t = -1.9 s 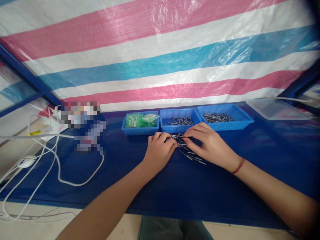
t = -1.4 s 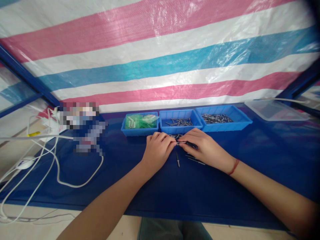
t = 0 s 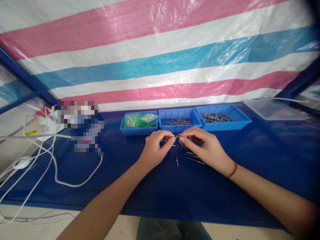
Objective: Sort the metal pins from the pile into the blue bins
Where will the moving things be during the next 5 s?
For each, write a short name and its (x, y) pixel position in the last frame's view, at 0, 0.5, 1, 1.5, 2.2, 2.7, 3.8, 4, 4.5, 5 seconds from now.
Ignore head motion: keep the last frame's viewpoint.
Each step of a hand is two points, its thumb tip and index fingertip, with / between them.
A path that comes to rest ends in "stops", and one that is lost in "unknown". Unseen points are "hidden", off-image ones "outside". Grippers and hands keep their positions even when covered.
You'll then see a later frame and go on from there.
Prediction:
thin metal pin: (177, 159) (177, 159) hidden hidden (178, 141) (177, 142) hidden hidden hidden hidden
thin metal pin: hidden hidden hidden hidden hidden hidden (179, 149) (179, 149) (179, 142) (180, 141)
left hand: (174, 140)/(174, 139) (183, 154)/(178, 143) (182, 154)/(175, 151) (179, 155)/(176, 154) (180, 146)/(180, 146) (182, 149)/(178, 148) (177, 152)/(177, 149) (177, 151)/(176, 150) (177, 144)/(176, 142) (180, 146)/(179, 144)
right hand: (182, 140)/(181, 139) (212, 112)/(211, 116) (199, 124)/(196, 120) (184, 141)/(179, 139) (182, 142)/(181, 145) (181, 144)/(180, 146) (210, 116)/(211, 120) (192, 131)/(192, 133) (182, 141)/(181, 142) (183, 142)/(181, 144)

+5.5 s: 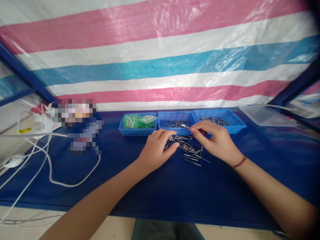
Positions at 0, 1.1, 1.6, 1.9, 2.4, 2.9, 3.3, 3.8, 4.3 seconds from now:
pile of metal pins: (186, 147) (180, 143) (174, 143) (174, 141) (174, 144) stops
left hand: (179, 145)/(178, 135) (167, 154)/(160, 142) (167, 148)/(168, 145) (177, 149)/(178, 142) (174, 145)/(176, 147) (173, 144)/(175, 146) (175, 145)/(176, 146) (174, 140)/(174, 136) (174, 140)/(175, 139)
right hand: (193, 131)/(190, 133) (194, 163)/(191, 147) (184, 151)/(181, 150) (181, 149)/(178, 149) (181, 146)/(174, 143) (180, 146)/(177, 143) (181, 144)/(178, 142) (179, 145)/(174, 145) (183, 143)/(182, 141)

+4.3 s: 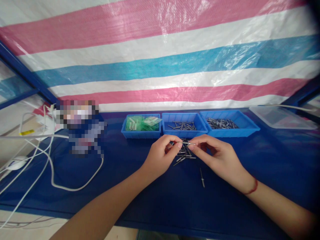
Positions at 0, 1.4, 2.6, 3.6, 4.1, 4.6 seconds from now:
thin metal pin: hidden hidden (186, 151) (185, 144) (194, 140) hidden
left hand: (181, 145)/(181, 144) (180, 158)/(180, 156) (184, 153)/(183, 152) (182, 146)/(183, 143) (183, 150)/(184, 146) (184, 160)/(184, 160)
right hand: (190, 149)/(189, 146) (197, 158)/(195, 155) (190, 153)/(188, 153) (187, 150)/(183, 150) (199, 140)/(196, 139) (212, 127)/(209, 122)

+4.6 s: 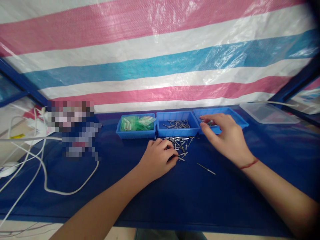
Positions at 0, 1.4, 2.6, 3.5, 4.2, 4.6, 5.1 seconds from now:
thin metal pin: (206, 169) (206, 169) (206, 169) (205, 166) (183, 146) (180, 146) (180, 146)
thin metal pin: hidden (180, 146) (186, 138) hidden hidden hidden hidden
left hand: (178, 158)/(177, 158) (179, 148)/(179, 148) (179, 150)/(181, 147) (180, 152)/(182, 153) (180, 148)/(180, 148) (177, 145)/(176, 146) (175, 144)/(175, 146)
right hand: (203, 125)/(199, 120) (182, 150)/(180, 148) (190, 138)/(191, 139) (206, 170)/(215, 172) (183, 151)/(184, 153) (181, 152)/(178, 153) (182, 151)/(179, 151)

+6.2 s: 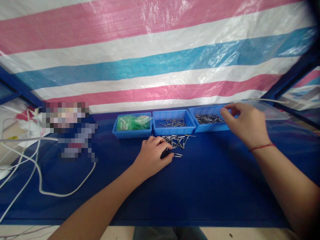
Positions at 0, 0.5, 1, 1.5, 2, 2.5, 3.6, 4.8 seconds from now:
thin metal pin: (178, 154) (177, 153) (177, 147) (176, 144) (176, 144) (178, 142) hidden hidden
thin metal pin: (177, 157) (177, 157) (177, 157) (177, 157) (177, 157) (177, 157) (175, 150) (177, 140)
left hand: (172, 155)/(173, 150) (172, 154)/(172, 154) (174, 149)/(171, 141) (174, 146)/(174, 146) (173, 145)/(174, 145) (175, 149)/(175, 148) (174, 150)/(173, 151) (172, 145)/(174, 143)
right hand: (222, 110)/(222, 113) (179, 157)/(178, 157) (179, 150)/(180, 151) (177, 152)/(175, 149) (177, 151)/(175, 149) (182, 139)/(183, 143) (178, 154)/(177, 157) (180, 144)/(176, 143)

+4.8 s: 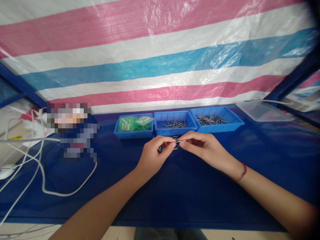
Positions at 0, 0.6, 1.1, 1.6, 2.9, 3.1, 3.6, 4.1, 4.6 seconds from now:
thin metal pin: hidden hidden hidden (177, 147) (179, 144) (187, 132) hidden hidden hidden
left hand: (174, 146)/(176, 144) (175, 154)/(175, 152) (175, 153)/(172, 153) (175, 148)/(177, 148) (175, 146)/(175, 148) (174, 149)/(174, 146) (171, 152)/(168, 152) (169, 148)/(166, 149) (170, 144)/(171, 147)
right hand: (181, 145)/(178, 144) (224, 113)/(223, 117) (193, 134)/(192, 136) (181, 150)/(178, 152) (182, 145)/(183, 146) (193, 131)/(193, 135) (208, 119)/(206, 116) (181, 149)/(178, 150) (180, 144)/(179, 145)

